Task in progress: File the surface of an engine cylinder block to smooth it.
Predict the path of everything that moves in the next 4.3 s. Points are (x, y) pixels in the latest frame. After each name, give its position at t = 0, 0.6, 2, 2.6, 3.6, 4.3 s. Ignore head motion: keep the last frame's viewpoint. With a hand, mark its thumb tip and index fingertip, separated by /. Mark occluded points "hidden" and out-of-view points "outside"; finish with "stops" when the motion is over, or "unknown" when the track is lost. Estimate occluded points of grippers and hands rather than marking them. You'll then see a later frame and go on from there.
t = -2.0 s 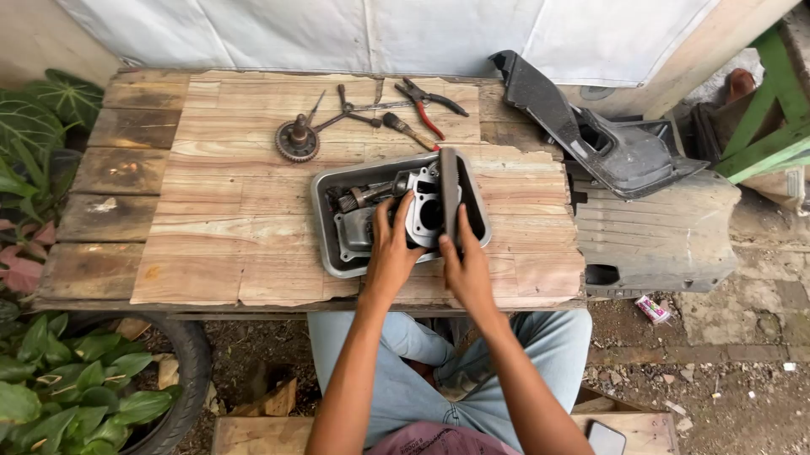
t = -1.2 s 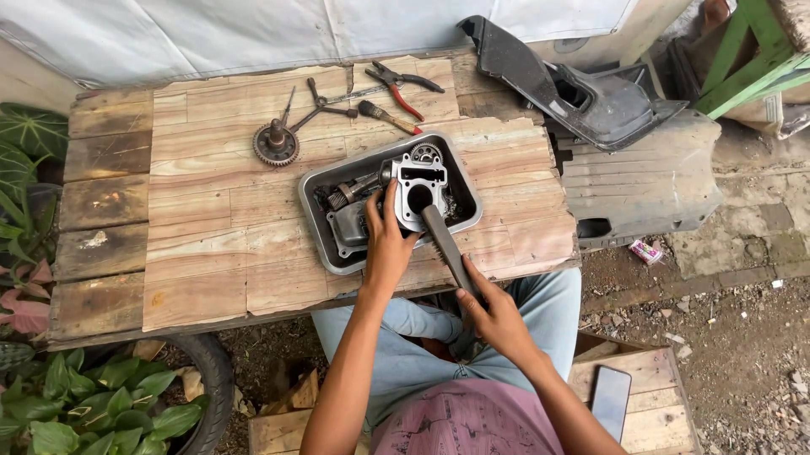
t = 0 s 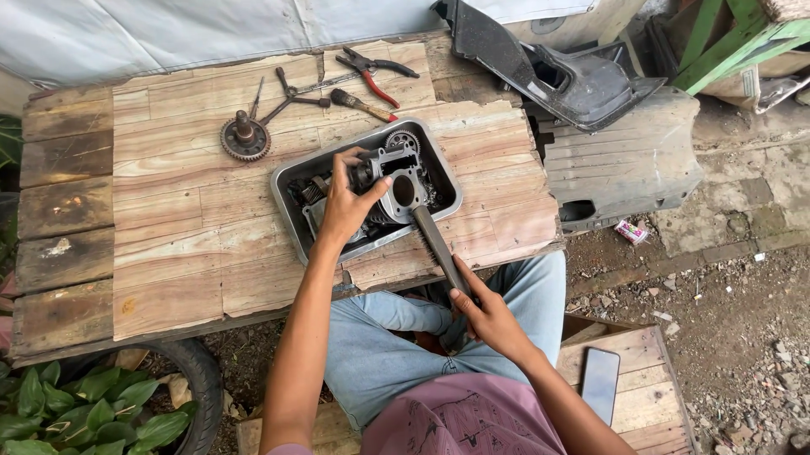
long flat gray wire brush: (439, 250) (430, 240) (382, 136) (397, 113) (393, 160) (432, 164)
finned engine cylinder block: (395, 186) (378, 192) (366, 187) (388, 180) (382, 182) (388, 176)
left hand: (392, 185)/(363, 172) (385, 171)/(364, 147) (370, 136)/(364, 151) (351, 120)/(355, 140) (398, 209)/(355, 149) (398, 208)/(358, 153)
right hand: (455, 293)/(454, 261) (444, 286)/(443, 250) (369, 204)/(388, 168) (397, 157)/(406, 148) (407, 204)/(420, 173) (416, 216)/(439, 181)

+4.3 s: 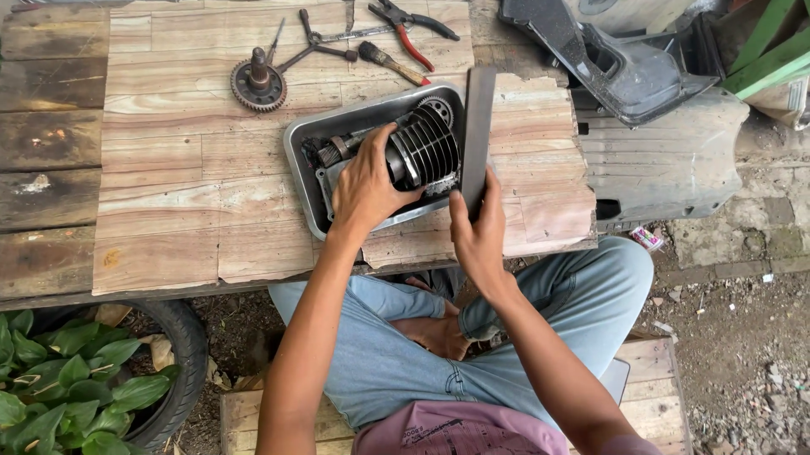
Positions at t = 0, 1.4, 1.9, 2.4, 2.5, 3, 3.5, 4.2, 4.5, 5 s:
long flat gray wire brush: (476, 142) (438, 152) (519, 111) (485, 137) (505, 114) (510, 133) (469, 148) (501, 139) (465, 158) (477, 149)
left hand: (426, 186)/(391, 122) (422, 186)/(394, 125) (423, 190)/(393, 128) (423, 187)/(394, 128) (422, 188)/(392, 128) (425, 191)/(394, 132) (425, 192)/(395, 134) stops
right hand: (451, 197)/(480, 161) (471, 163)/(461, 130) (526, 119)/(553, 78) (498, 137)/(516, 99) (515, 122)/(537, 82) (524, 136)/(543, 91) (482, 148)/(500, 105) (516, 141)/(540, 103) (480, 160)/(501, 121) (493, 152)/(510, 130)

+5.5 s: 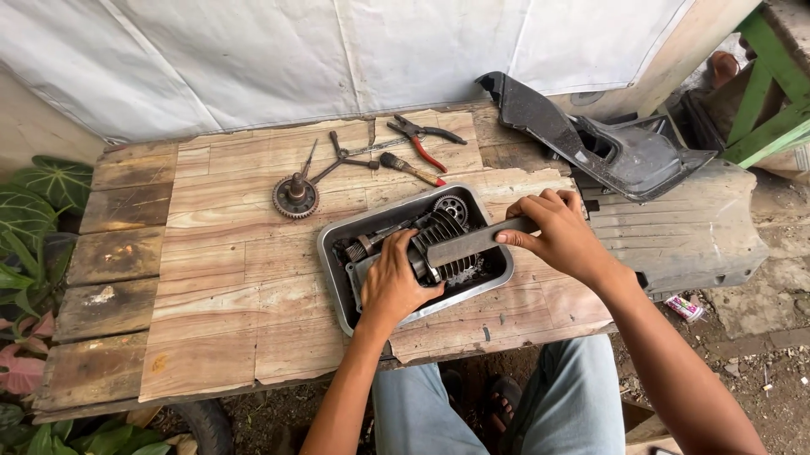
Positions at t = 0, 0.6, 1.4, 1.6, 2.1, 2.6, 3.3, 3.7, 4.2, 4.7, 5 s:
long flat gray wire brush: (483, 239) (505, 232) (527, 222) (463, 251) (444, 262) (469, 266) (459, 257) (451, 271) (506, 265) (501, 238) (485, 215)
left hand: (445, 283)/(412, 229) (443, 289)/(405, 229) (440, 284)/(411, 233) (438, 284)/(411, 233) (438, 279)/(412, 233) (417, 281)/(413, 223) (435, 284)/(416, 236) stops
right hand: (499, 241)/(513, 219) (521, 239)/(537, 210) (541, 222)/(555, 197) (477, 249)/(490, 217) (460, 262)/(473, 229) (486, 263)/(500, 234) (474, 259)/(484, 226) (467, 266)/(477, 233) (525, 262)/(534, 230) (515, 235)/(530, 208) (502, 226)/(498, 225)

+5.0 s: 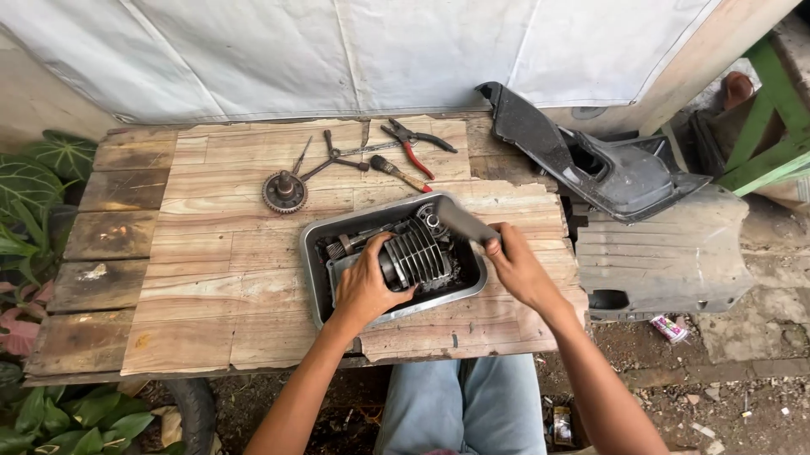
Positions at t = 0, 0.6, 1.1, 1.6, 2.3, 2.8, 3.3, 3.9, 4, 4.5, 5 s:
long flat gray wire brush: (470, 225) (461, 234) (460, 231) (458, 229) (425, 269) (420, 310) (411, 325) (399, 334) (424, 305) (437, 279) (440, 273)
right hand: (485, 238)/(482, 236) (466, 261)/(477, 241) (467, 262)/(478, 243) (464, 262)/(477, 243) (415, 313)/(429, 293) (404, 348)/(412, 341) (383, 348)/(388, 349) (375, 365)/(388, 360) (394, 332)/(404, 318) (400, 303)/(415, 297) (408, 302)/(423, 298)

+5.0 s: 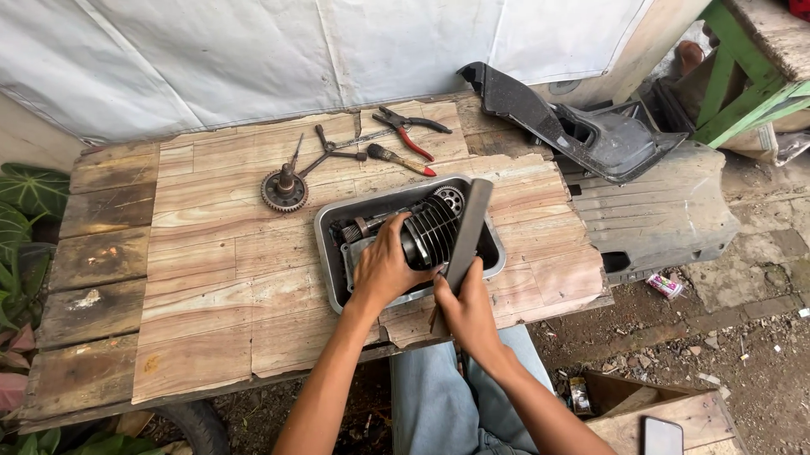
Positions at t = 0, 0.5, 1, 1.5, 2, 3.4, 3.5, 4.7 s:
long flat gray wire brush: (463, 248) (427, 265) (451, 251) (483, 228) (468, 221) (480, 183) (498, 171) (439, 221)
right hand: (436, 281)/(449, 275) (451, 295)/(443, 257) (481, 250)/(476, 232) (498, 225)/(516, 193) (485, 214)/(503, 171) (497, 183)/(524, 164) (519, 171)/(545, 159) (452, 214)/(477, 191)

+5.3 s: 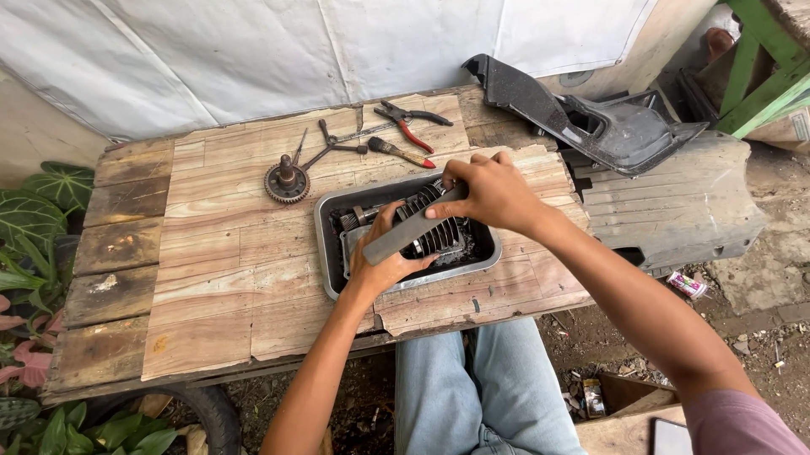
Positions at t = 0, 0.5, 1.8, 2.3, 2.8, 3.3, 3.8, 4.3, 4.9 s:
long flat gray wire brush: (415, 225) (435, 211) (431, 209) (412, 211) (427, 203) (439, 225) (435, 213) (439, 211) (449, 196)
right hand: (426, 218)/(449, 190) (453, 201)/(475, 178) (449, 200)/(471, 177) (427, 201)/(450, 176) (444, 198)/(467, 173) (451, 217)/(469, 190) (448, 203)/(467, 178) (456, 199)/(474, 175) (468, 188)/(488, 169)

